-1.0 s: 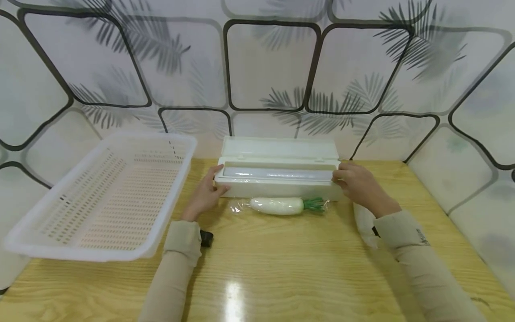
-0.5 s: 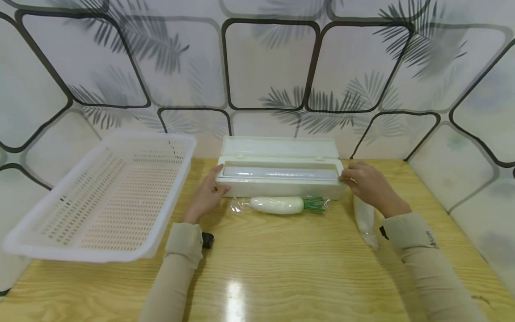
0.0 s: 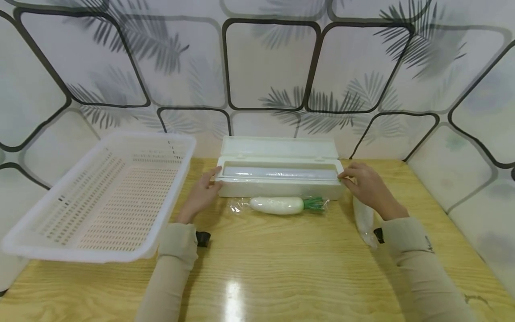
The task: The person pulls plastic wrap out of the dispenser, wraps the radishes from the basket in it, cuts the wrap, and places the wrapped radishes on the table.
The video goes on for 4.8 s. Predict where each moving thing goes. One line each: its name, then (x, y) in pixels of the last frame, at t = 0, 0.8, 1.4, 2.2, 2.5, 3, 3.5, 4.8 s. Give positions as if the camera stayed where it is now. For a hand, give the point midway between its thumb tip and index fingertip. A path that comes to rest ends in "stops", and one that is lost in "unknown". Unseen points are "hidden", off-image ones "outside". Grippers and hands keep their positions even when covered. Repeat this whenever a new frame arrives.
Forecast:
left hand: (222, 173) (231, 177) (234, 179) (233, 180) (234, 183) (236, 183) (234, 182) (234, 179)
right hand: (340, 180) (333, 183) (332, 184) (329, 182) (321, 181) (271, 183) (272, 186) (311, 187)

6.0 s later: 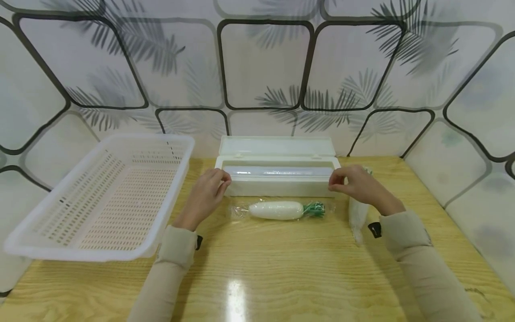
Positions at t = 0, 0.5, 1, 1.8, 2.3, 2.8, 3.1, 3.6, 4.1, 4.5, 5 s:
sheet of clear plastic wrap: (280, 200) (280, 208) (281, 211) (282, 211) (284, 211) (282, 212) (283, 213) (282, 211) stops
left hand: (229, 183) (230, 207) (231, 218) (236, 204) (244, 213) (241, 208) (240, 208) (240, 207) (244, 196) (246, 200) (255, 212)
right hand: (329, 189) (332, 207) (328, 222) (331, 205) (322, 206) (324, 204) (322, 208) (321, 205) (320, 204) (321, 205) (317, 200)

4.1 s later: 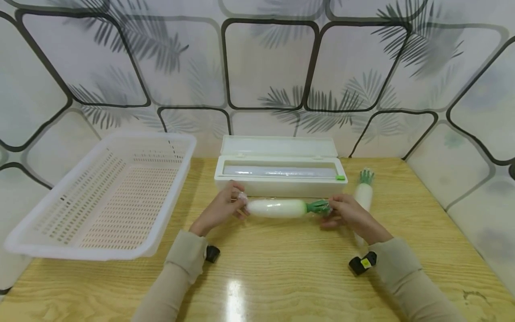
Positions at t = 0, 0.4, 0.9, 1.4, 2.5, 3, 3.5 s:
white radish with green leaves: (285, 208) (284, 208) (283, 209) (304, 202) (373, 201) (388, 206) (382, 206)
sheet of clear plastic wrap: (285, 208) (284, 208) (283, 209) (304, 202) (373, 201) (388, 206) (382, 206)
left hand: (246, 196) (247, 200) (256, 213) (274, 209) (355, 216) (395, 233) (388, 238)
right hand: (322, 205) (323, 206) (319, 202) (340, 194) (389, 175) (394, 177) (385, 179)

